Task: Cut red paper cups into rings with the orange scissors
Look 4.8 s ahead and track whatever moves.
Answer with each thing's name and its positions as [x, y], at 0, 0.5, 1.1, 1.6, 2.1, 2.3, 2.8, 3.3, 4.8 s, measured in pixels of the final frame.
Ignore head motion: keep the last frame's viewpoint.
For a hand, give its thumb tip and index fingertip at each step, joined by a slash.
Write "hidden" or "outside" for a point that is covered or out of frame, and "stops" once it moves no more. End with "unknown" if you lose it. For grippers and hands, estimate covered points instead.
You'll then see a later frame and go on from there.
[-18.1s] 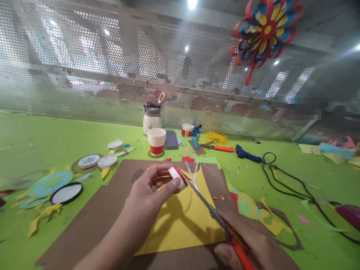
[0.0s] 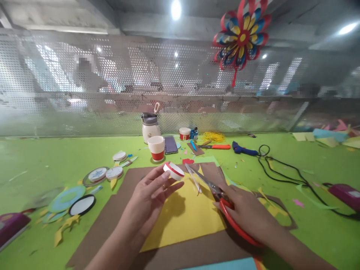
orange-handled scissors: [219, 195] [213, 204] [211, 195] [223, 196] [221, 200] [220, 202] [219, 193] [208, 204] [212, 190]
red and white paper cup base: [174, 171] [167, 167] [170, 169] [174, 169] [174, 170] [173, 169] [171, 171] [169, 173] [171, 179]
left hand: [172, 171]/[172, 165] [159, 167]/[162, 160] [174, 176]/[166, 158] [180, 177]/[171, 161] [176, 172]/[171, 162] [177, 173]/[170, 161] [169, 171]/[170, 158] [161, 166]/[174, 164] [164, 171]/[175, 172]
right hand: [219, 200]/[216, 191] [217, 209]/[210, 200] [216, 201]/[205, 190] [210, 204]/[200, 191] unknown

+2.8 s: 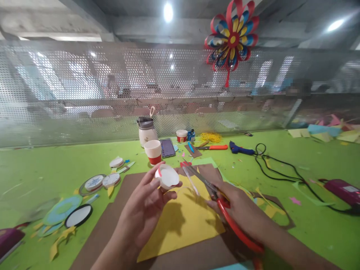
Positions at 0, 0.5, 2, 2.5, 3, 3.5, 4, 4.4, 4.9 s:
orange-handled scissors: [217, 196] [207, 208] [209, 194] [216, 199] [218, 200] stops
red and white paper cup base: [167, 177] [165, 180] [167, 186] [178, 194] [178, 194] [177, 194] [175, 194] stops
left hand: [164, 178]/[165, 164] [156, 173]/[169, 170] [159, 178]/[171, 179] [170, 181]/[183, 186] [171, 182]/[184, 186] [170, 182]/[182, 185] [169, 183]/[181, 186] [170, 183]/[181, 188] [174, 188]/[182, 192]
right hand: [208, 201]/[207, 190] [215, 218]/[202, 201] [217, 204]/[199, 189] [212, 217]/[209, 196] [212, 218]/[208, 195] [211, 220]/[207, 194] [212, 221]/[207, 193] [209, 222]/[207, 196] [211, 224]/[207, 196]

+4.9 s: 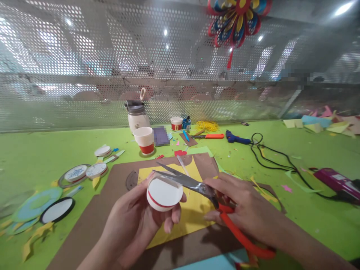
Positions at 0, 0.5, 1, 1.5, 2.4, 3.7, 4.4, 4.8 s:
red and white paper cup base: [165, 192] [162, 193] [163, 193] [169, 179] [172, 183] [172, 189] stops
left hand: [165, 183]/[174, 187] [165, 183]/[173, 188] [165, 181]/[174, 191] [154, 176]/[176, 178] [165, 181]/[175, 175] [159, 183]/[176, 183] stops
right hand: [205, 218]/[201, 188] [202, 217]/[200, 189] [204, 220]/[199, 190] [205, 209]/[202, 186] [205, 214]/[202, 189] [207, 216]/[202, 190] stops

